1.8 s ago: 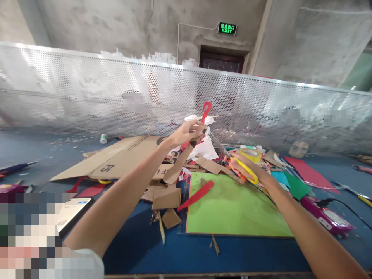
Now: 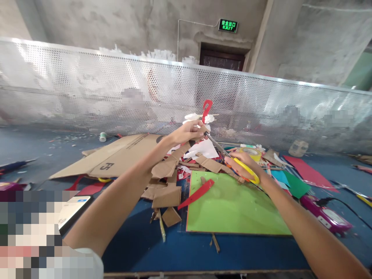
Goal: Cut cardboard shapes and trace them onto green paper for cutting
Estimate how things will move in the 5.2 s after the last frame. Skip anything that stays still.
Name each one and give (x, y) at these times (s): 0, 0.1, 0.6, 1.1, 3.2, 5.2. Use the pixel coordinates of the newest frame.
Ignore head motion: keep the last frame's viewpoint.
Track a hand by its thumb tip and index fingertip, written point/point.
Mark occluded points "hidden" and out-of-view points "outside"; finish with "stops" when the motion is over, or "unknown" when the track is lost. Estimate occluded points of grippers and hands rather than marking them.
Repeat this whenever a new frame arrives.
curved brown cardboard cutout: (176, 156) (175, 156) (181, 156) (191, 159) (198, 166) hidden
left hand: (205, 135)/(204, 131) (204, 135)/(205, 131) (202, 129)/(200, 126) (209, 130)/(206, 128) (218, 141)/(213, 143) unknown
right hand: (225, 159)/(229, 165) (224, 160)/(229, 166) (224, 159)/(224, 162) (226, 155)/(224, 160) (228, 161)/(222, 163) (232, 152)/(224, 162)

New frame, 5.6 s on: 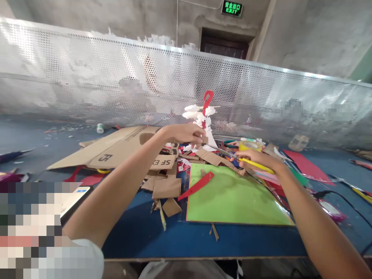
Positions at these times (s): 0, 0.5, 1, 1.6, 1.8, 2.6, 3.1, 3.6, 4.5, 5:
yellow and orange handled scissors: (238, 159) (235, 162) (231, 162) (230, 155) (233, 148) (237, 144) (232, 148) (231, 148) (231, 147) (256, 139)
curved brown cardboard cutout: (152, 137) (154, 131) (154, 131) (149, 129) (178, 144) (194, 149) (189, 150) (212, 156) (208, 143) (220, 143)
left hand: (203, 143)/(204, 145) (199, 148)/(202, 149) (198, 148)/(201, 149) (196, 142)/(197, 143) (209, 145)/(209, 146) (220, 146)/(220, 147) (220, 133)/(215, 135) (225, 127)/(219, 130) (199, 112)/(193, 118) (196, 144)/(197, 140)
right hand: (235, 164)/(231, 162) (232, 167)/(229, 166) (226, 167)/(230, 167) (222, 160)/(227, 160) (220, 153)/(225, 148) (223, 149)/(231, 144) (220, 150)/(226, 149) (216, 154)/(222, 148) (219, 156)/(224, 147) (242, 138)/(251, 136)

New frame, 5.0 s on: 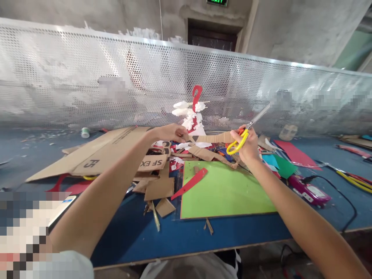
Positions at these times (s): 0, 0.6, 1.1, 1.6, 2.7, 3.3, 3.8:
yellow and orange handled scissors: (245, 132) (240, 133) (239, 130) (223, 142) (222, 144) (222, 144) hidden
curved brown cardboard cutout: (210, 139) (218, 140) (217, 134) (201, 137) (194, 134) (189, 140) (184, 141)
left hand: (187, 142)/(188, 137) (218, 149)/(213, 148) (220, 137)/(213, 140) (210, 125)/(208, 122) (207, 125)/(205, 126) (205, 126)/(203, 129) (204, 127)/(204, 131)
right hand: (232, 132)/(241, 129) (227, 133)/(235, 132) (225, 133)/(232, 131) (220, 140)/(216, 145) (219, 145)/(216, 149) (217, 144)/(216, 149) unknown

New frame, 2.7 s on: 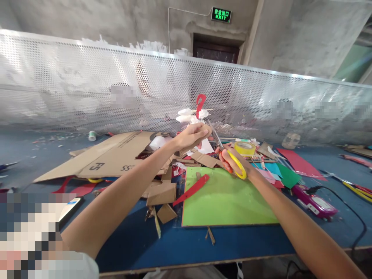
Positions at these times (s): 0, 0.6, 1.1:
curved brown cardboard cutout: (198, 140) (192, 146) (187, 147)

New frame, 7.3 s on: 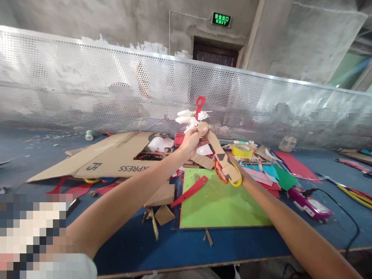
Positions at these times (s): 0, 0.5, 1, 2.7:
yellow and orange handled scissors: (224, 167) (227, 159) (230, 152) (221, 154)
curved brown cardboard cutout: (214, 143) (216, 144) (217, 149) (202, 142)
left hand: (208, 128)/(207, 130) (208, 127)/(207, 129) (215, 130)/(214, 131) (202, 120)/(199, 132)

